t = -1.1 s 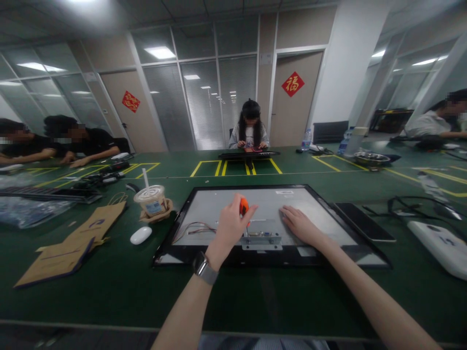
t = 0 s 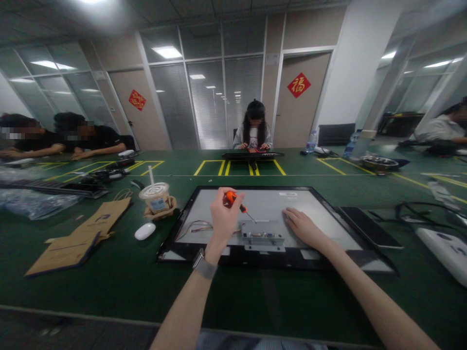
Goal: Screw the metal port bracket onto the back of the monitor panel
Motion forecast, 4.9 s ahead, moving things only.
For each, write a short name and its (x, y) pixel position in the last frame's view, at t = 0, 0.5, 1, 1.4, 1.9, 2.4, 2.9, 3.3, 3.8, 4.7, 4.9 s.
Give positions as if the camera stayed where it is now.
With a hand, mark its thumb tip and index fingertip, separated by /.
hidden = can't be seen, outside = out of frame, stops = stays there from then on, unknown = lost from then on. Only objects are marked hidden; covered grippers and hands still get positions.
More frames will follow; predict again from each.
orange and black screwdriver: (238, 204) (222, 214) (226, 209) stops
metal port bracket: (263, 236) (263, 236) (263, 236) (264, 231) (263, 226) (264, 225) (265, 233) (264, 234) (263, 234) (264, 235) (269, 237)
left hand: (241, 193)/(235, 195) (218, 215)/(222, 211) (247, 246)/(252, 217) (245, 237)/(251, 220) (246, 230)/(252, 214) (247, 230)/(253, 214) (245, 243)/(253, 220) (242, 241)/(253, 221) (243, 241)/(253, 223) (245, 243)/(254, 225) (245, 236)/(249, 218)
right hand: (287, 220)/(282, 213) (285, 220)/(279, 215) (279, 244)/(271, 220) (279, 238)/(273, 217) (277, 231)/(271, 214) (277, 231)/(272, 213) (281, 242)/(273, 219) (282, 242)/(273, 218) (281, 242)/(273, 219) stops

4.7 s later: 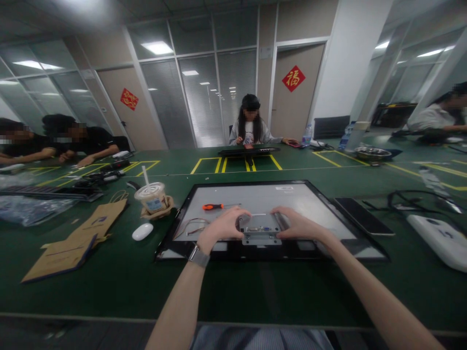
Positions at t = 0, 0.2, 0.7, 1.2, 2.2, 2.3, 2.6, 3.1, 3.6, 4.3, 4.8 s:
orange and black screwdriver: (220, 206) (220, 206) (217, 206) (269, 215) (318, 190) (318, 189) (318, 193) (312, 195) (307, 198) stops
left hand: (242, 238)/(251, 220) (242, 232)/(246, 214) (213, 210)/(216, 210) (269, 219)/(269, 210) (268, 241)/(269, 242) (269, 242)/(270, 242) (260, 230)/(267, 227) (247, 236)/(254, 221) (249, 235)/(253, 223) (250, 236)/(254, 225) (249, 237)/(254, 227)
right hand: (279, 236)/(269, 216) (277, 236)/(269, 217) (276, 213)/(271, 205) (273, 212)/(260, 208) (300, 192)/(301, 190) (299, 192)/(301, 189) (301, 192)/(308, 188) (298, 193)/(304, 190) (300, 192)/(303, 192) (297, 192)/(307, 182) (296, 193)/(306, 183)

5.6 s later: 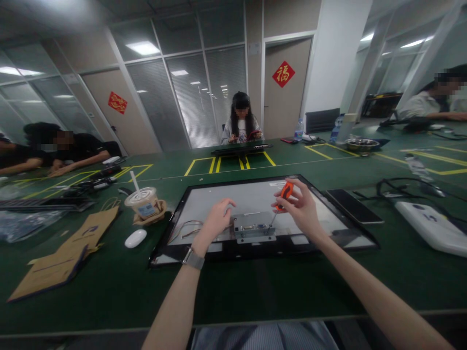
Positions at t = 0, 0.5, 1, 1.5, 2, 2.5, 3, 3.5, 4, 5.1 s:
orange and black screwdriver: (282, 202) (277, 204) (273, 208) (268, 208) (271, 207) (267, 208) (271, 207) (270, 207) (268, 209) (266, 210)
right hand: (277, 198)/(285, 182) (273, 202)/(280, 187) (267, 214)/(268, 196) (264, 211)/(262, 193) (268, 204)/(267, 194) (262, 199)/(260, 197) (273, 191)/(267, 193) (276, 190)/(265, 189) (273, 194)/(263, 187) (273, 195)/(265, 194)

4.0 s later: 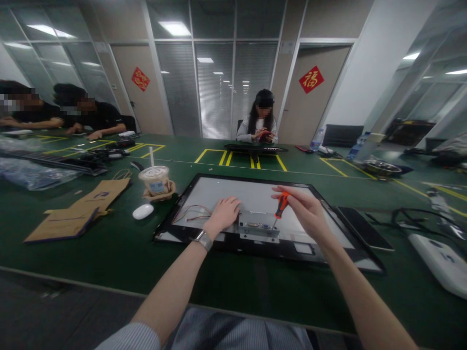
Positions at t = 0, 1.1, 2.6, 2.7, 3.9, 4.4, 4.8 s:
right hand: (287, 197)/(278, 188) (289, 198)/(280, 195) (288, 195)/(283, 193) (284, 198)/(284, 197) (286, 196)/(281, 191) (287, 198)/(283, 198) (289, 194)/(279, 190)

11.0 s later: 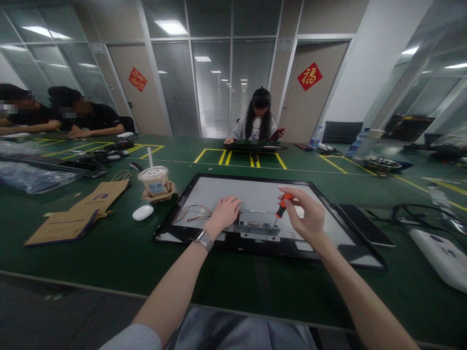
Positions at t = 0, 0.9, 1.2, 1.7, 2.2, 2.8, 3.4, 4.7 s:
right hand: (285, 202)/(278, 192) (284, 201)/(276, 190) (280, 200)/(279, 192) (284, 199)/(278, 192) (285, 199)/(275, 191) (287, 194)/(279, 188) (291, 191)/(281, 192) (292, 191)/(283, 194)

